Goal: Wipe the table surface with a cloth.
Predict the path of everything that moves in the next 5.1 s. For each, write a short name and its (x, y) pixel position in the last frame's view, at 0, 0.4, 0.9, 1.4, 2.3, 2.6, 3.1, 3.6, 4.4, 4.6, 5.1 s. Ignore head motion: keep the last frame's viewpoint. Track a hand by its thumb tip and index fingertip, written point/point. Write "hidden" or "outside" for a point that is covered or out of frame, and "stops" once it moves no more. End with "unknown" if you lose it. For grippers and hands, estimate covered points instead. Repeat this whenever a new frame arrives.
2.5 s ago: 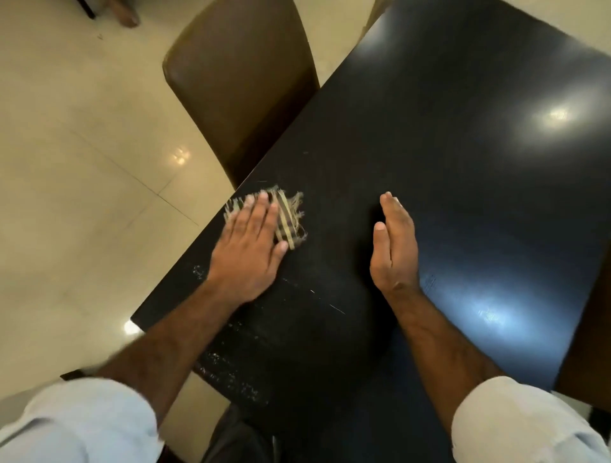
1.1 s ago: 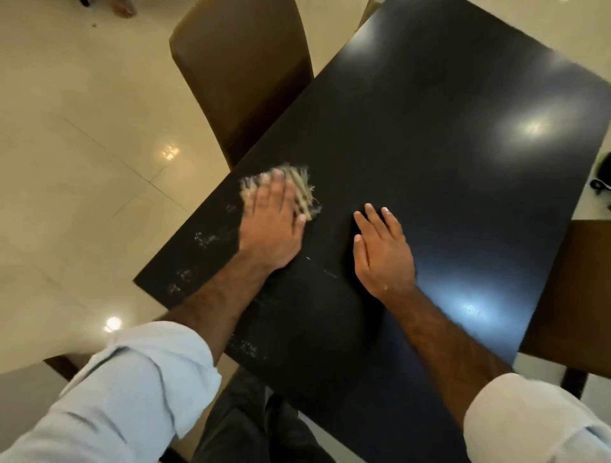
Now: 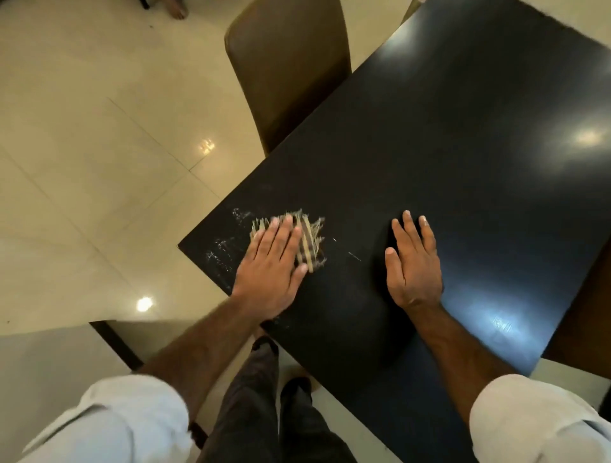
checked fringed cloth: (290, 242) (326, 291) (301, 290) (307, 276) (251, 293) (293, 206) (263, 269) (203, 243) (197, 233) (207, 257) (314, 347)
left hand: (304, 262)/(293, 224) (335, 320)/(332, 275) (270, 300)/(261, 259) (234, 300)/(209, 265) (209, 300)/(192, 251) (202, 301)/(194, 250) (193, 298)/(178, 245) (189, 293)/(167, 251) (171, 310)/(142, 262) (179, 296)/(160, 245) (257, 349)/(276, 300)
right hand: (392, 245)/(400, 220) (388, 248)/(400, 222) (272, 304)/(282, 263) (281, 290)/(298, 253) (232, 316)/(235, 274) (269, 212)/(286, 183) (245, 286)/(248, 245) (176, 265)/(183, 227) (168, 251)/(172, 218) (182, 282)/(182, 245) (281, 369)/(294, 325)

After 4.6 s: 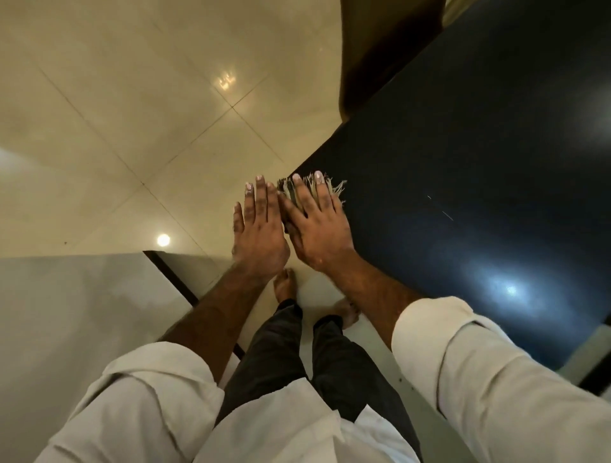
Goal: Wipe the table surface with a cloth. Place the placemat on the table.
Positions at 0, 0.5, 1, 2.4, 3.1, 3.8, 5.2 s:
checked fringed cloth: (309, 200) (405, 292) (489, 383) outside outside outside outside
left hand: (279, 235)/(266, 185) (349, 288)/(373, 247) (403, 349)/(446, 321) outside outside outside outside
right hand: (286, 222)/(285, 187) (373, 307)/(387, 271) (465, 397)/(486, 362) outside outside outside outside

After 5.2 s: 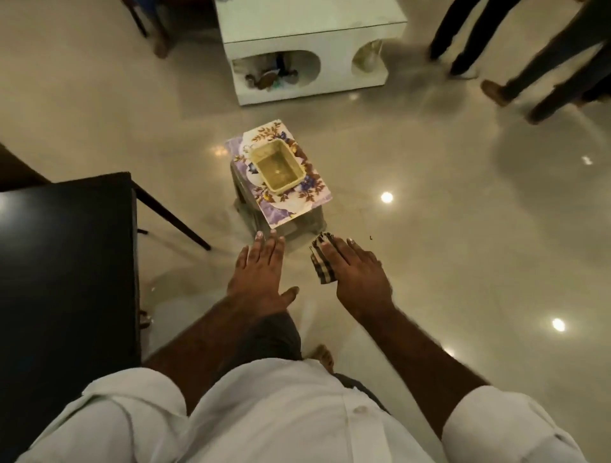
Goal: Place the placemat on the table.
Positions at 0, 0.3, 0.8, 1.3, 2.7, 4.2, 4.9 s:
checked fringed cloth: (327, 258) (302, 190) (270, 155) (275, 160) (265, 135) hidden (250, 127)
yellow plastic basket: (277, 166) (277, 166) (277, 166) (277, 166) (264, 136) hidden (254, 127)
floral placemat: (279, 173) (279, 173) (279, 173) (279, 173) (277, 175) (289, 115) (109, 152)
floral placemat: hidden hidden hidden hidden hidden (336, 189) (219, 205)
left hand: (299, 284)/(279, 235) (294, 211)/(269, 176) (285, 188)/(259, 169) (287, 182)/(260, 167) (251, 153)/(250, 151) (242, 145)/(254, 151) (81, 188)/(94, 188)
right hand: (340, 281)/(329, 248) (317, 201)/(300, 178) (278, 158)/(265, 151) (274, 169)/(271, 163) (311, 175)/(312, 174) (339, 109)/(334, 109) (189, 118)/(178, 120)

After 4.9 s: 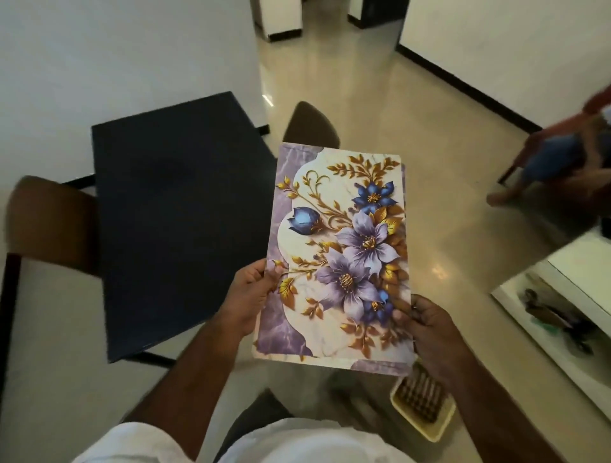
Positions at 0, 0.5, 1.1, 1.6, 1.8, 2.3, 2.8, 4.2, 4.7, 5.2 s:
floral placemat: (336, 254) (211, 214) (187, 204) (190, 213) (191, 189) (239, 160) (244, 169) stops
floral placemat: (329, 363) (233, 318) (143, 229) (146, 237) (202, 277) (191, 232) (191, 232) (191, 232) (193, 231) (194, 227)
left hand: (280, 268)/(288, 271) (157, 240)/(164, 243) (161, 222)/(153, 240) (170, 232)/(148, 236) (154, 211)/(160, 218) (207, 174)/(206, 176) (213, 180)/(208, 186) (211, 178)/(208, 183) (177, 246)/(155, 264) (174, 245)/(159, 259)
right hand: (395, 316)/(389, 305) (261, 232)/(265, 226) (227, 204)/(226, 198) (229, 210)/(227, 206) (237, 197)/(236, 194) (271, 158)/(275, 154) (277, 167)/(281, 166) (278, 167)/(285, 165) (232, 223)/(240, 219) (223, 233)/(237, 217)

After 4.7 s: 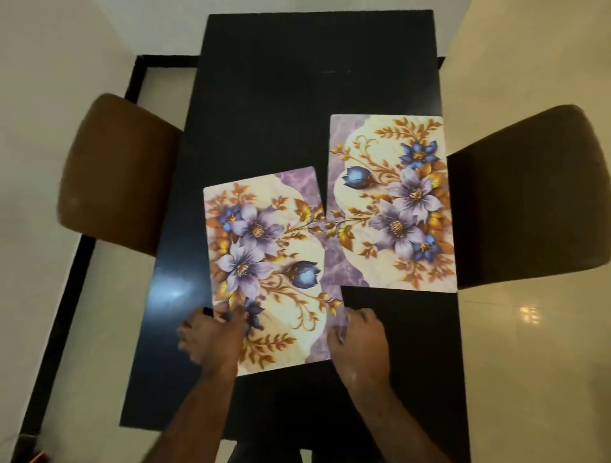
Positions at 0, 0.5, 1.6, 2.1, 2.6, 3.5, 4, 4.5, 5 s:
floral placemat: (273, 267) (277, 264) (241, 268) (224, 176) (243, 189) (234, 185) (235, 189) (233, 194) (232, 193)
left hand: (241, 306)/(207, 317) (237, 306)/(215, 311) (180, 311)/(189, 312) (130, 221)/(133, 214) (172, 208)/(170, 210) (168, 205)/(164, 207) (169, 208)/(164, 209) (168, 214)/(164, 216) (165, 214)/(161, 215)
right hand: (327, 320)/(342, 307) (308, 328)/(339, 301) (286, 318)/(318, 309) (263, 238)/(270, 238) (277, 215)/(287, 214) (269, 214)/(286, 207) (268, 215)/(287, 208) (268, 220)/(288, 212) (267, 220)/(286, 212)

